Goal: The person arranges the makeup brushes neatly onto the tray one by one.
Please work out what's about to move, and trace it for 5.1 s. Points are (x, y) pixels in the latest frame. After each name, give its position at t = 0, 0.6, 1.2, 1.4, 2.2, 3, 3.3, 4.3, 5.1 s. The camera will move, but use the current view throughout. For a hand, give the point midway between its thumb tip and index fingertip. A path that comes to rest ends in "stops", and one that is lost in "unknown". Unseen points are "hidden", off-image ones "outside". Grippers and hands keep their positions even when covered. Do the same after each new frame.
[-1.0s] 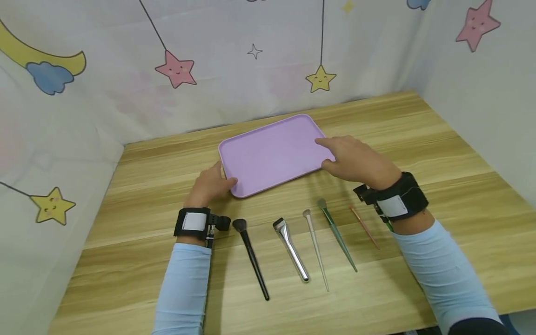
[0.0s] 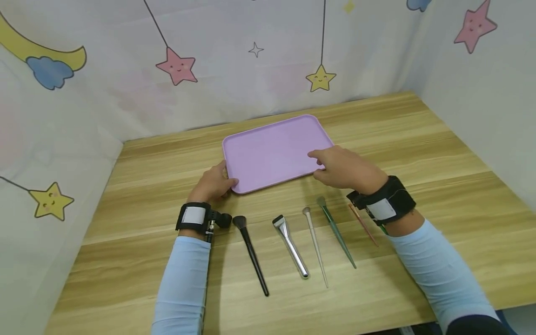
small pink makeup brush: (363, 225) (363, 225) (363, 225) (363, 225) (366, 223) (346, 204) (333, 188) (327, 164) (329, 155)
right hand: (307, 164) (311, 174) (314, 186) (319, 188) (361, 210) (345, 205) (332, 191) (323, 167) (328, 160)

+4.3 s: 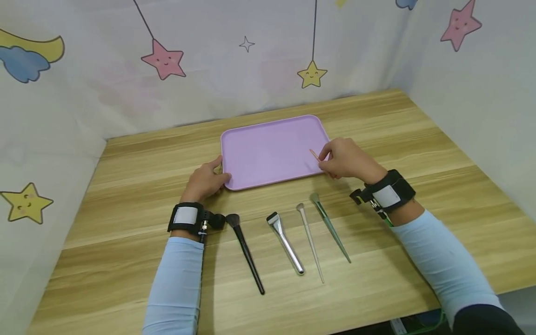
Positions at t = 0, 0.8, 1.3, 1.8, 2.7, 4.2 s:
small pink makeup brush: (320, 160) (322, 152) stops
right hand: (316, 164) (321, 157) (321, 153) (325, 155) (323, 151) (313, 173)

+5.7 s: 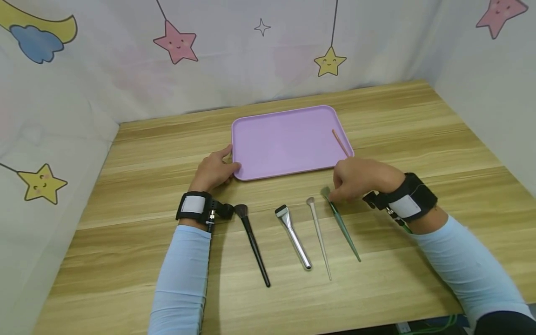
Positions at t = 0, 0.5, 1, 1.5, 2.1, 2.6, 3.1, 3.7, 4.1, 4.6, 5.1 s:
green makeup brush: (341, 224) (341, 224) (345, 218) (340, 203) (333, 186) (328, 175) (326, 170) (322, 161) (321, 158) (319, 154) (319, 149)
right hand: (334, 199) (334, 207) (337, 211) (330, 201) (322, 183) (317, 171) (317, 164) (314, 157) (312, 154) (312, 150) (312, 146)

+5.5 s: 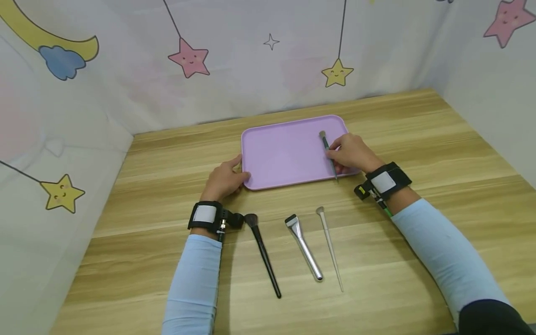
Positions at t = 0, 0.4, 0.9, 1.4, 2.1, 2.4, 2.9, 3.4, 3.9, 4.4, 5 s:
right hand: (322, 154) (326, 152) (324, 156) (325, 159) (322, 155) (316, 156) (313, 157) (311, 164) (311, 168) (312, 178) (314, 186)

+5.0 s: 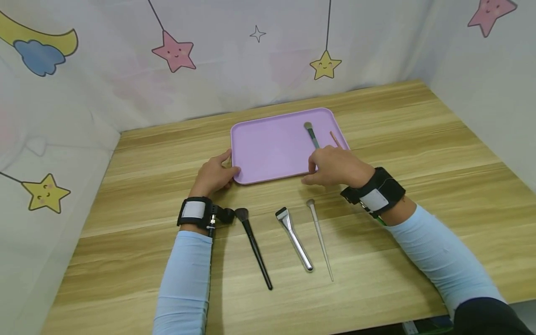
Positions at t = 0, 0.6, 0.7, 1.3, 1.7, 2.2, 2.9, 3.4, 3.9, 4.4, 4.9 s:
slim white makeup brush: (321, 239) (321, 239) (321, 239) (321, 239) (321, 239) (321, 239) (321, 239) (326, 229) (318, 213) (308, 195) (301, 179)
right hand: (303, 180) (305, 188) (306, 190) (309, 200) (310, 206) (310, 209) (315, 212) (310, 208) (302, 198) (292, 185) (289, 172)

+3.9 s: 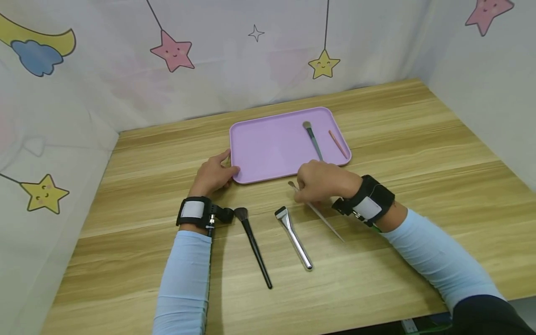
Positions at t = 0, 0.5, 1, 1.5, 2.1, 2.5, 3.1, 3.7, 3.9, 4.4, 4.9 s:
slim white makeup brush: (317, 212) (307, 194) (300, 179) (302, 169) (292, 158) (289, 149) (286, 146) stops
right hand: (301, 197) (290, 184) (288, 171) (289, 161) (284, 149) (285, 144) (285, 144) (288, 150) (287, 149) (282, 146) (275, 152)

